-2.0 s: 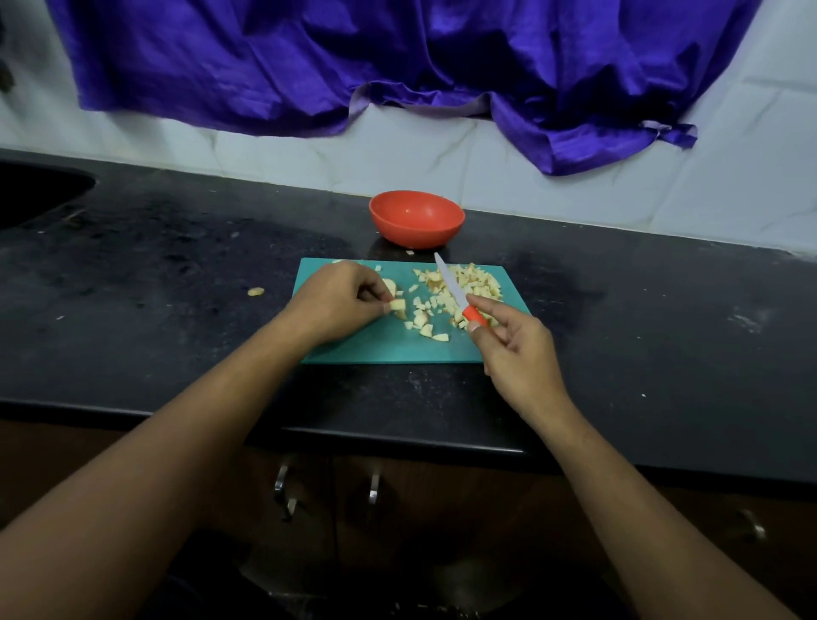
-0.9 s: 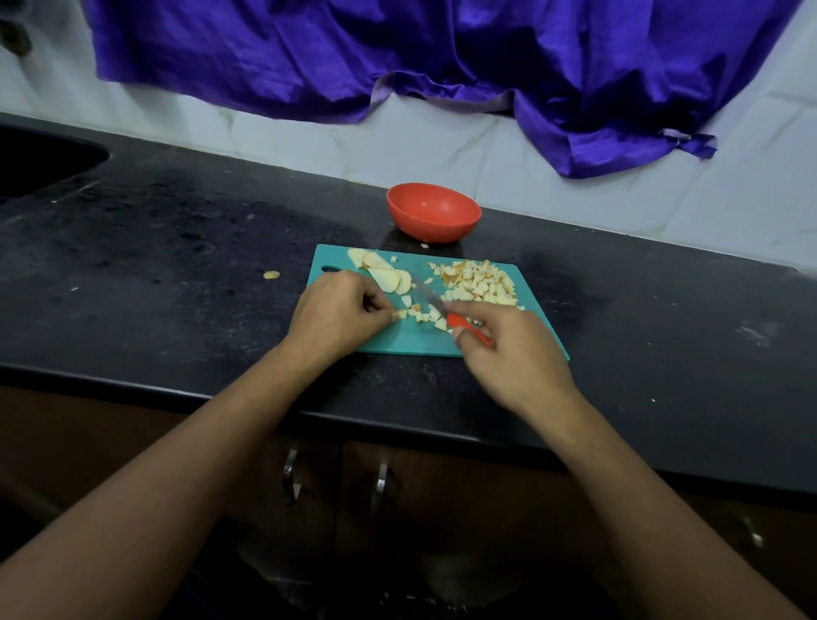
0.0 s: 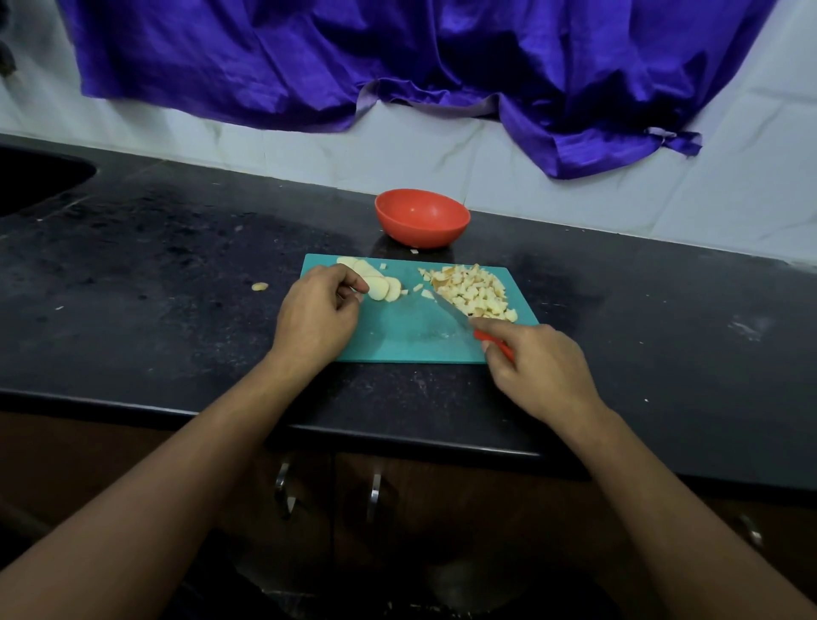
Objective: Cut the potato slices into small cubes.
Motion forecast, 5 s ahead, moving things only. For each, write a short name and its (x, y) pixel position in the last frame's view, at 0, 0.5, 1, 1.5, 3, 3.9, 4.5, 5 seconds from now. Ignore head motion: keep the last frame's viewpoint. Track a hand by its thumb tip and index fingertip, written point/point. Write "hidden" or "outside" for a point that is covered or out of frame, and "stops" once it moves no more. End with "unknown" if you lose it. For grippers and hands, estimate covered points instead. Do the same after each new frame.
small knife with red-orange handle: (472, 329) (462, 311) (466, 311) (461, 313) (425, 343) (409, 335) (446, 321) (462, 329)
pale potato slice: (392, 289) (392, 289) (391, 298) (397, 318) (393, 311) (398, 311) (396, 312) (407, 314)
left hand: (349, 293)/(362, 288) (368, 284)/(387, 256) (387, 303)/(404, 277) (394, 319)/(392, 307) (381, 305)/(385, 294) (384, 309)/(385, 307) (378, 308)/(380, 300) (404, 292)/(386, 306)
right hand: (487, 338)/(469, 313) (474, 327)/(463, 293) (474, 323)/(466, 292) (471, 327)/(462, 293) (435, 354)/(423, 323) (415, 352)/(407, 318) (452, 332)/(447, 302) (473, 341)/(462, 312)

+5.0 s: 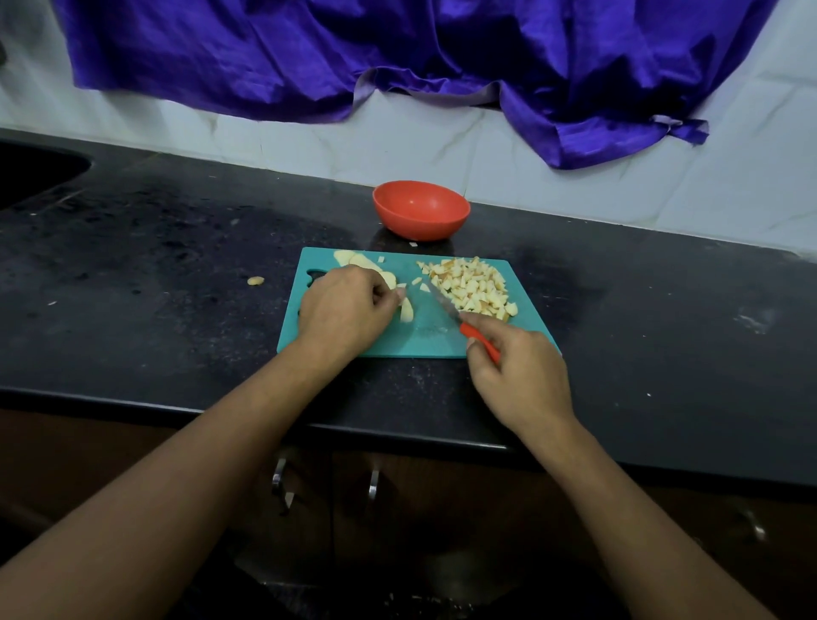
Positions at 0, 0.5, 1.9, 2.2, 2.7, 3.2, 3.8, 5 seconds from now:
small knife with red-orange handle: (461, 323) (464, 323) (436, 328) (449, 321) (446, 322) (427, 312) (427, 321) (440, 319)
left hand: (402, 285)/(384, 300) (409, 300)/(393, 300) (398, 290)/(392, 286) (414, 294)/(402, 291) (409, 294)/(402, 294) (409, 296)/(404, 289) (410, 293)/(409, 289) (404, 296)/(400, 292)
right hand: (472, 335)/(461, 306) (473, 334)/(464, 302) (444, 338)/(438, 307) (456, 332)/(451, 302) (454, 335)/(449, 304) (434, 328)/(427, 290) (436, 344)/(427, 308) (447, 333)/(444, 299)

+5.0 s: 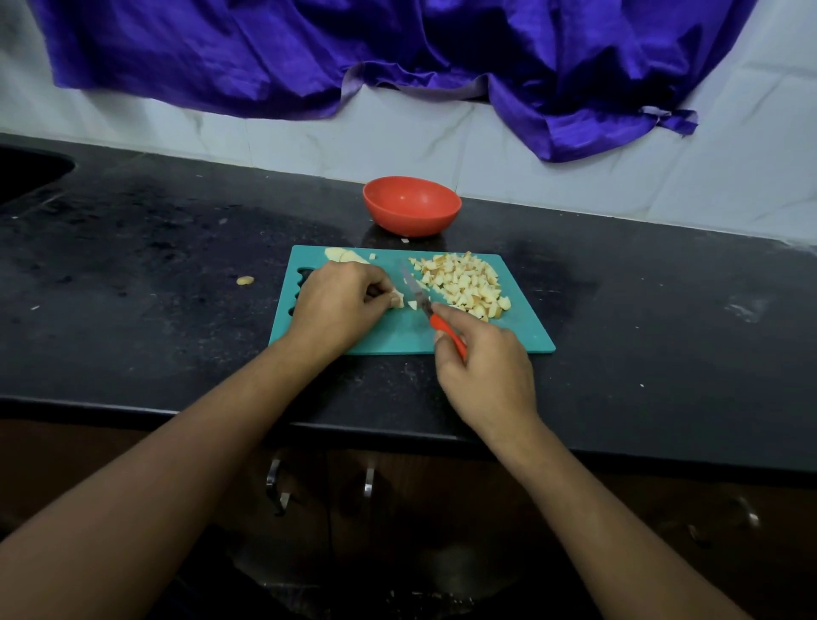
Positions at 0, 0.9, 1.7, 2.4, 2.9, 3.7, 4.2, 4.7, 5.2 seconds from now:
small knife with red-orange handle: (431, 314) (404, 320) (406, 308) (441, 309) (451, 312) stops
pale potato slice: hidden hidden hidden hidden (378, 279) (374, 280) (376, 284) (385, 289) (390, 297)
left hand: (396, 293)/(392, 289) (387, 295)/(390, 290) (384, 299)/(388, 293) (378, 294)/(387, 292) (369, 284)/(368, 277) (370, 275)/(369, 256) (380, 287)/(370, 270) (372, 290)/(378, 280) (381, 301)/(382, 296)
right hand: (440, 329)/(436, 295) (410, 330)/(400, 299) (413, 320)/(407, 286) (447, 323)/(440, 288) (460, 322)/(449, 295) (462, 321)/(451, 291) stops

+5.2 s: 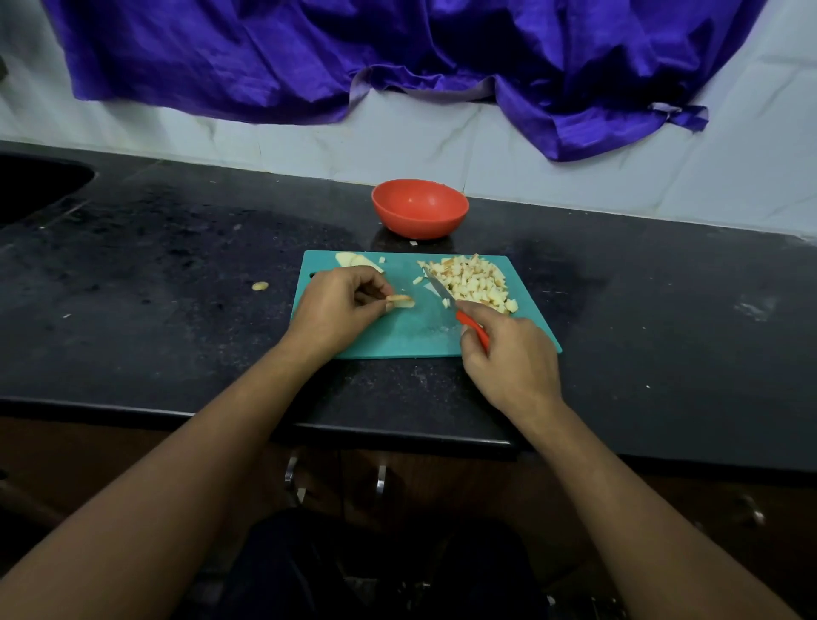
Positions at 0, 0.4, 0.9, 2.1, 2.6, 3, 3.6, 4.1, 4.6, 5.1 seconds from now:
small knife with red-orange handle: (457, 311) (456, 310) (422, 313) (419, 323) (433, 319) (407, 322) (442, 318) (431, 314) (461, 297) (459, 301)
left hand: (391, 305)/(392, 300) (413, 316)/(400, 309) (405, 316)/(398, 311) (402, 314)/(399, 311) (397, 315)/(398, 310) (396, 314)/(396, 312) (394, 312)/(391, 297) (394, 322)/(394, 308) (424, 325)/(432, 315) (414, 303)/(405, 296)
right hand: (465, 322)/(459, 292) (464, 322)/(459, 293) (431, 325)/(422, 296) (431, 332)/(419, 303) (445, 332)/(434, 303) (419, 333)/(407, 302) (452, 330)/(445, 300) (446, 324)/(433, 295) (471, 311)/(465, 278) (468, 312)/(462, 282)

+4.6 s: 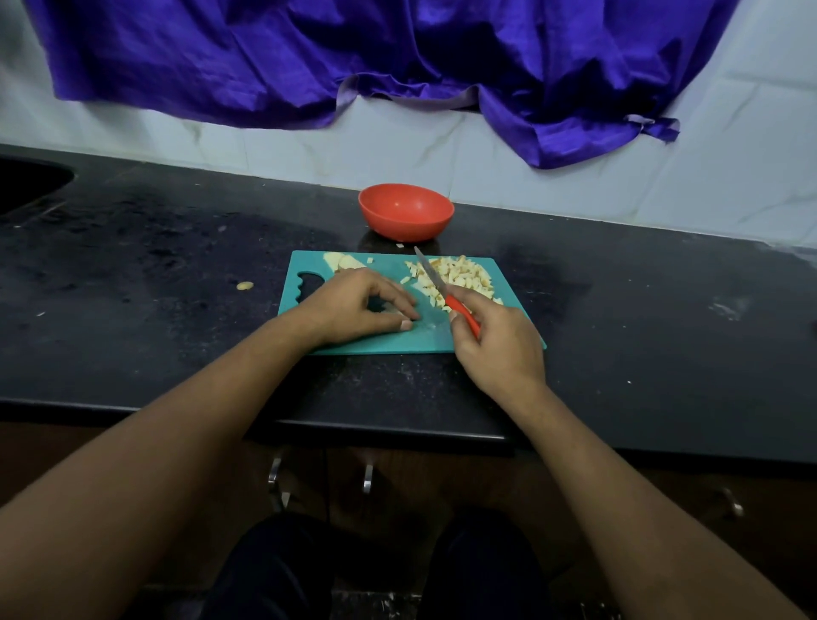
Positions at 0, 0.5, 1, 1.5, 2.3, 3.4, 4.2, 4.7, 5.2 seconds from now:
small knife with red-orange handle: (447, 295) (445, 299) (427, 313) (394, 318) (382, 313) (377, 317) (415, 313) (366, 315) (370, 315)
pale potato slice: (387, 311) (381, 309) (375, 308) (373, 306) (372, 308) (367, 311) (364, 308) stops
left hand: (410, 323)/(418, 314) (400, 302)/(391, 295) (370, 320)/(377, 293) (376, 316)/(376, 295) (373, 310)/(369, 300) (369, 311)/(365, 300) (369, 312)/(360, 291) (360, 313)/(351, 269) (356, 311)/(350, 270)
right hand: (456, 309)/(451, 277) (454, 309)/(448, 280) (436, 324)/(429, 294) (401, 330)/(394, 300) (387, 317)/(378, 288) (383, 322)/(374, 294) (421, 320)/(414, 291) (372, 323)/(366, 291) (380, 331)/(368, 299)

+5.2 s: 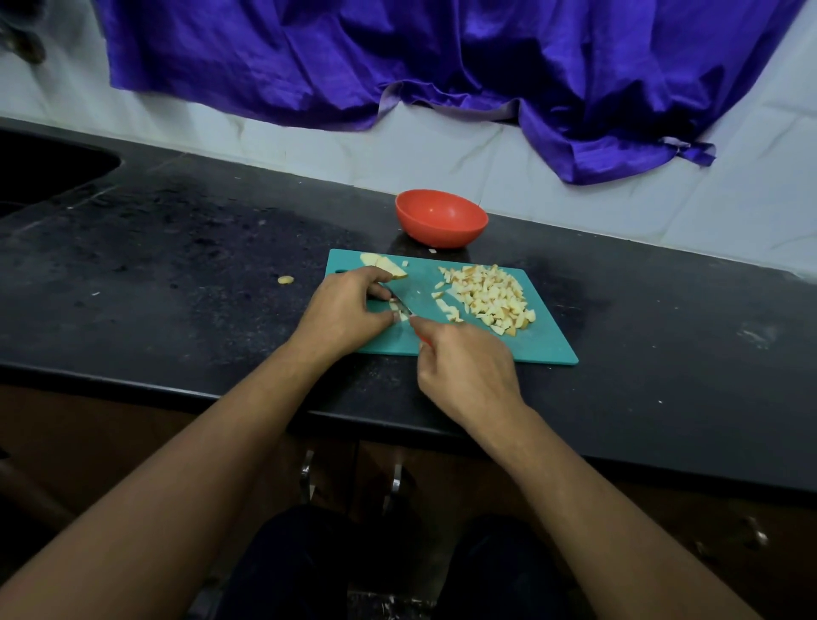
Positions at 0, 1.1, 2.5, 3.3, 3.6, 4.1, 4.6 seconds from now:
small knife with red-orange handle: (411, 317) (460, 319) (462, 316) (428, 318) (432, 326) (428, 310) (419, 321)
pale potato slice: (391, 267) (391, 267) (412, 309) (411, 312) (412, 312) (404, 308) (403, 308)
left hand: (394, 312)/(389, 272) (359, 298)/(378, 265) (413, 316)/(406, 299) (400, 310)/(403, 295) (400, 310)/(400, 295) (395, 306)/(395, 292) (396, 304)/(394, 292)
right hand: (421, 334)/(409, 302) (470, 329)/(460, 305) (470, 327)/(464, 297) (436, 332)/(428, 302) (443, 338)/(432, 308) (436, 320)/(427, 287) (427, 334)/(416, 300)

